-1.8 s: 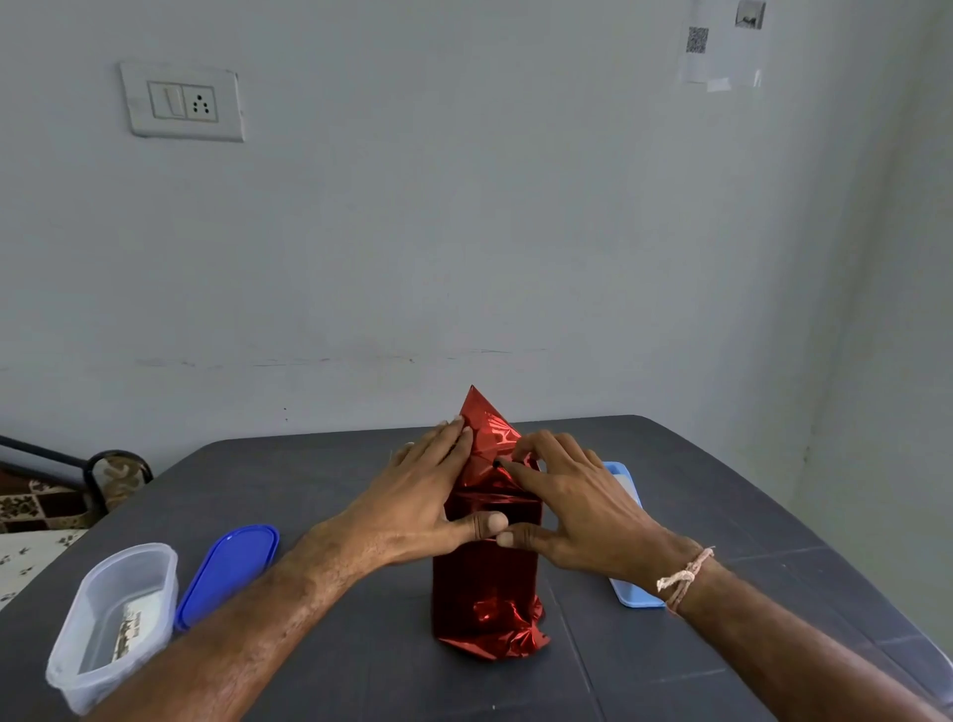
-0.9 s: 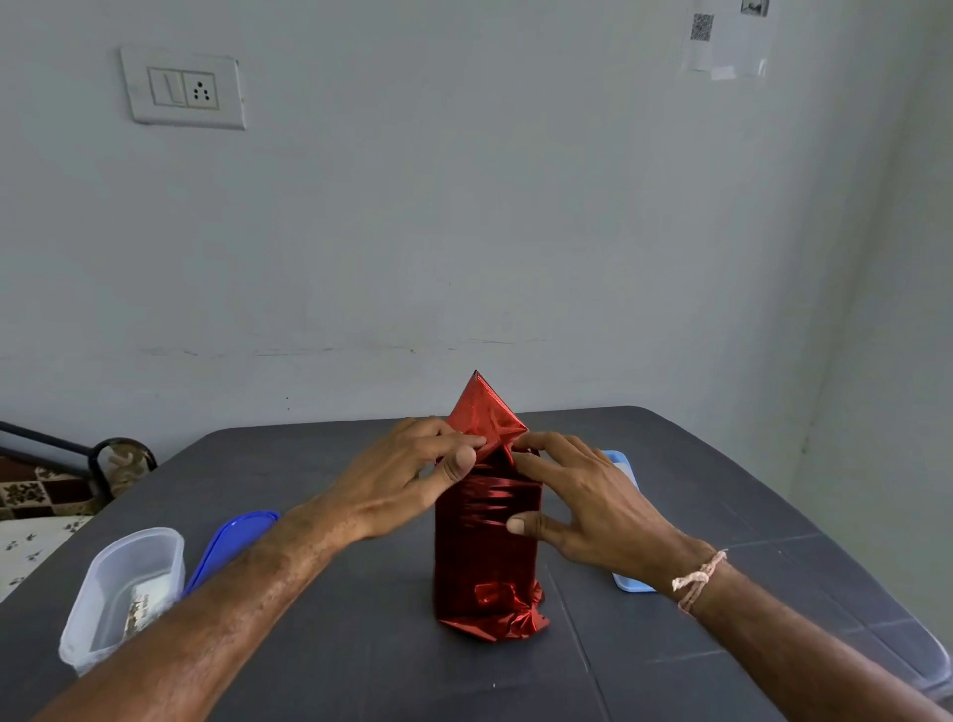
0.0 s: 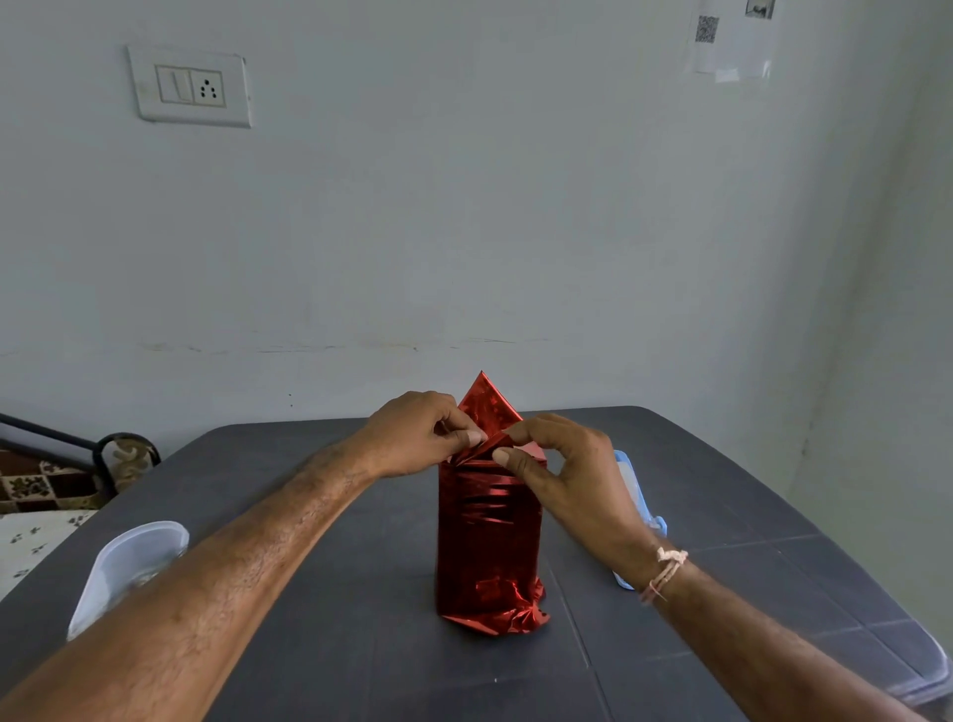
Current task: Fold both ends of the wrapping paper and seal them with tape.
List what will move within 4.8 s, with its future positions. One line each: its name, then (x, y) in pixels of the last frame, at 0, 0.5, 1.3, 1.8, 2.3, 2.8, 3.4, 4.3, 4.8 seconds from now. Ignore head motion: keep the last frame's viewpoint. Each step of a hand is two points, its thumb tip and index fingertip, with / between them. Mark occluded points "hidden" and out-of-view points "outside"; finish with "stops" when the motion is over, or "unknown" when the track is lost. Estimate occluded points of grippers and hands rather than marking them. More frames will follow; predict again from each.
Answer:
left hand: (483, 434)/(486, 436) (483, 438)/(486, 435) (512, 454)/(494, 428) (511, 460)/(493, 431) (507, 460)/(504, 427) stops
right hand: (499, 450)/(501, 440) (503, 475)/(510, 474) (508, 510)/(510, 505) (506, 514)/(509, 508) (506, 516)/(510, 513) (507, 521)/(508, 512) (607, 487)/(613, 466) (638, 509)/(646, 519) (646, 534)/(649, 550)

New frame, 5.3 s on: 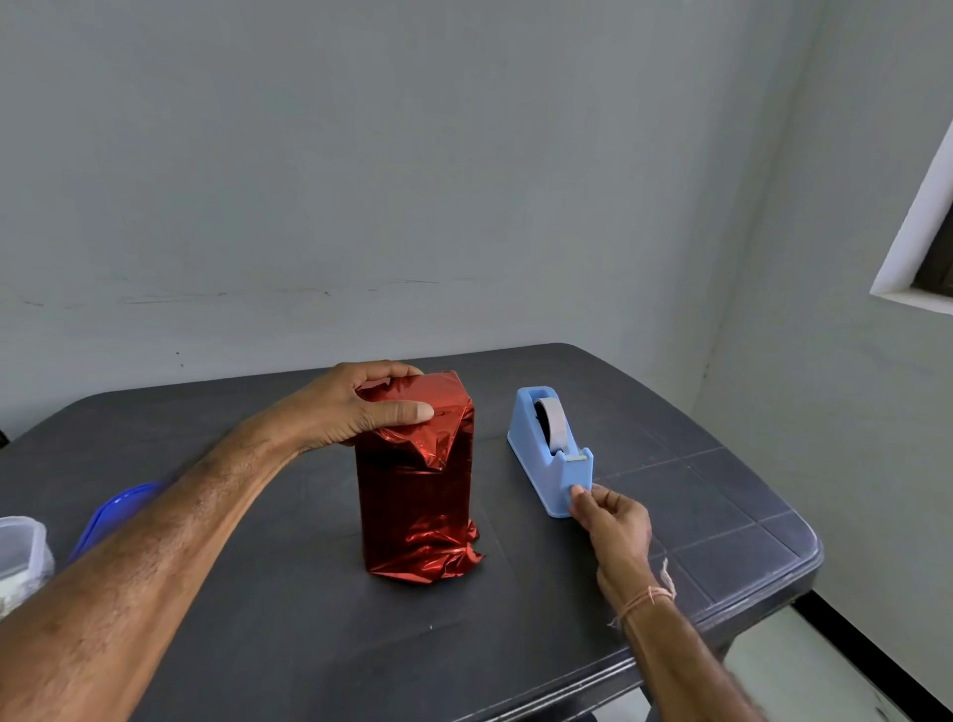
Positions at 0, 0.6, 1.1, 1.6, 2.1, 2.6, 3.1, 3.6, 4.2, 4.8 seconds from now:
piece of clear tape: (576, 484) (475, 369) (413, 382) (420, 387) (426, 391) hidden hidden hidden hidden hidden
left hand: (428, 412)/(427, 376) (430, 412)/(427, 374) (430, 410)/(415, 363) (432, 409)/(424, 366) (433, 413)/(426, 374) (432, 414)/(423, 373) (435, 408)/(426, 368) (401, 436)/(380, 382) (415, 387)/(409, 382) (430, 363)/(425, 365)
right hand: (573, 490)/(570, 500) (479, 356)/(467, 378) (403, 376)/(429, 390) unknown

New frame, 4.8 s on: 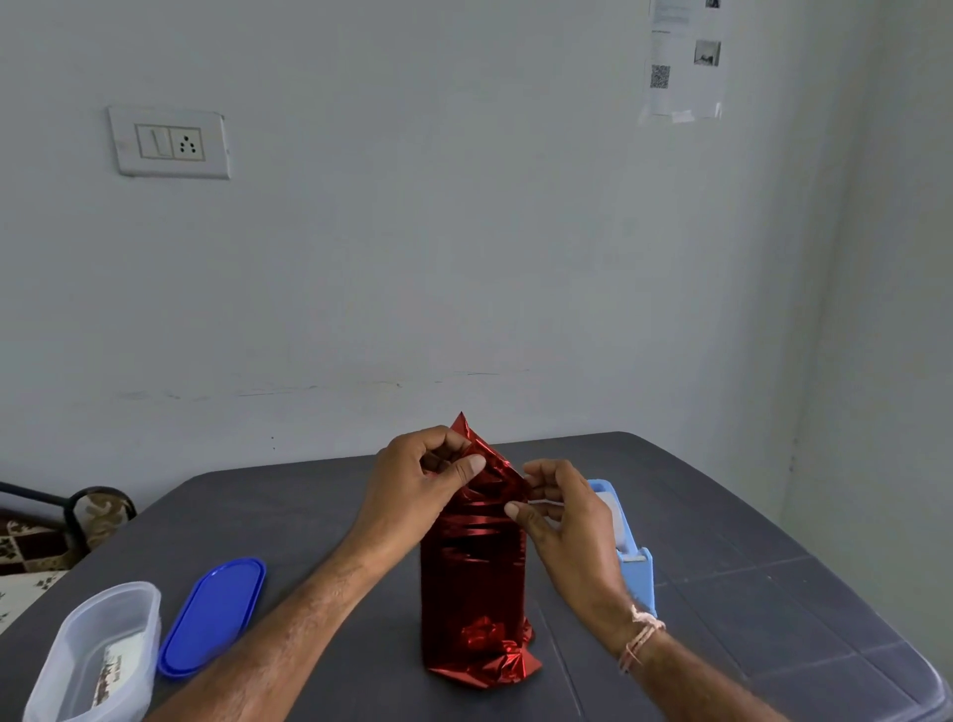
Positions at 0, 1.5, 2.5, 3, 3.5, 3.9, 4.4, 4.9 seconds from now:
left hand: (485, 460)/(481, 462) (489, 462)/(486, 431) (493, 452)/(486, 448) (482, 441)/(474, 428) (477, 442)/(470, 430) (451, 437)/(440, 453) (458, 442)/(454, 457) (474, 466)/(459, 460)
right hand: (509, 505)/(523, 475) (506, 489)/(504, 470) (503, 483)/(499, 486) (499, 468)/(502, 493) (479, 458)/(492, 473) (476, 464)/(486, 480) stops

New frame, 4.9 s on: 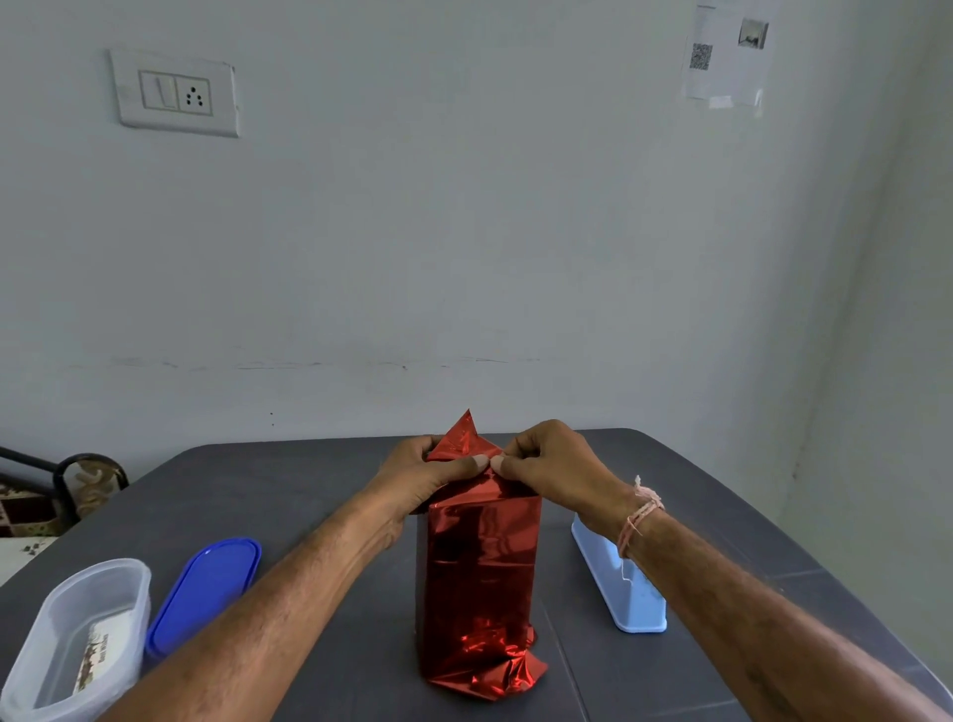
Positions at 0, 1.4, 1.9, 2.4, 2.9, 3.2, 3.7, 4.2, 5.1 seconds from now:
left hand: (491, 461)/(472, 452) (486, 471)/(474, 470) (493, 452)/(465, 422) (500, 456)/(494, 452) (508, 476)/(501, 468) (507, 480)/(500, 472) (503, 508)/(477, 456) (488, 500)/(485, 491) (496, 453)/(485, 449)
right hand: (494, 460)/(505, 480) (530, 469)/(524, 474) (500, 478)/(504, 481) (544, 459)/(537, 449) (531, 502)/(528, 487) (514, 505)/(517, 498) (506, 497)/(509, 494) (502, 497)/(502, 494) (504, 481)/(499, 494)

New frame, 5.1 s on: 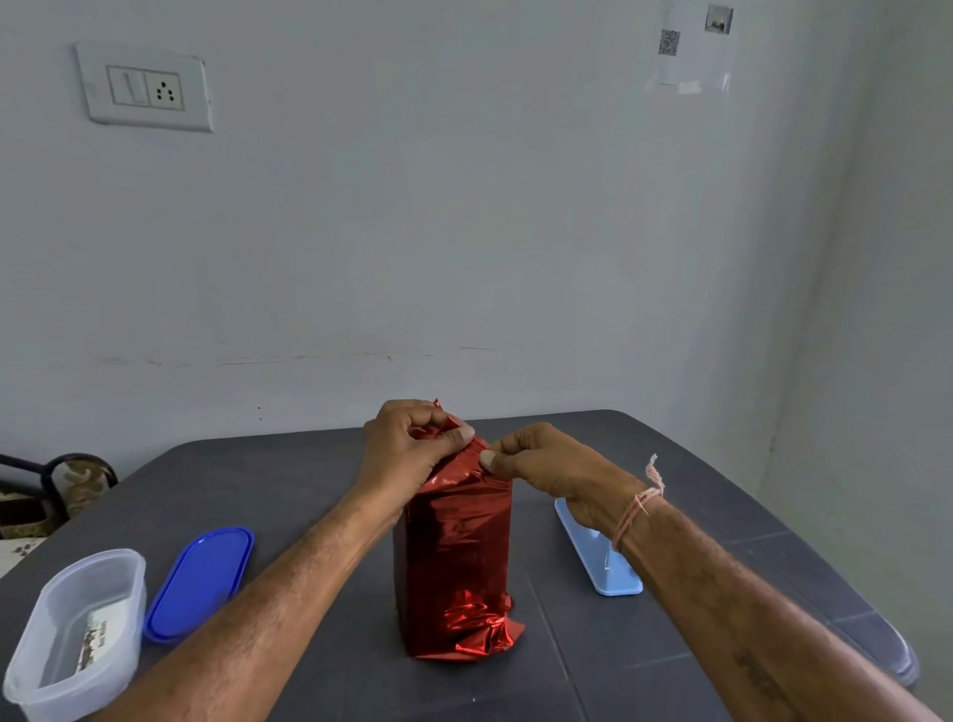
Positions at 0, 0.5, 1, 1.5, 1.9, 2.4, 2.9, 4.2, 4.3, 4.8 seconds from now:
left hand: (474, 430)/(464, 427) (469, 436)/(466, 428) (468, 436)/(465, 431) (469, 436)/(466, 433) (469, 433)/(463, 432) (467, 440)/(462, 444) (466, 447)/(458, 443) (458, 453)/(442, 462) stops
right hand: (483, 457)/(480, 470) (472, 433)/(486, 456) (477, 418)/(481, 460) (471, 404)/(484, 454) (465, 393)/(472, 446) (493, 437)/(492, 442) (488, 461)/(493, 452) (486, 448)/(492, 453) (508, 430)/(500, 451) (512, 453)/(499, 461)

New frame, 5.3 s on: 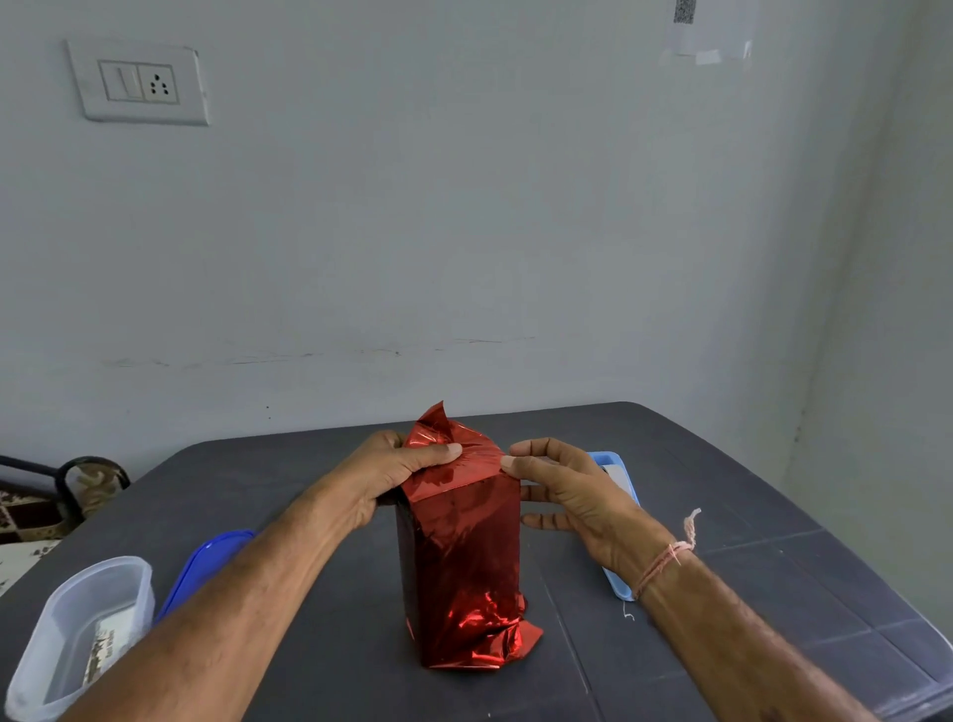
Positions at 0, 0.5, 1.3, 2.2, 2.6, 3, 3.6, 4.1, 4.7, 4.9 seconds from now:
piece of clear tape: hidden hidden hidden (647, 537) (648, 546) (652, 551) (651, 568) (478, 440) (480, 460) (494, 465)
right hand: (503, 462)/(508, 455) (506, 457)/(512, 458) (635, 521)/(646, 530) (644, 542)/(652, 555) (651, 549)/(645, 563) (652, 553)/(646, 569) (650, 575)/(645, 596) (472, 427)/(497, 440) (476, 451)/(501, 441) (536, 429)/(538, 413)

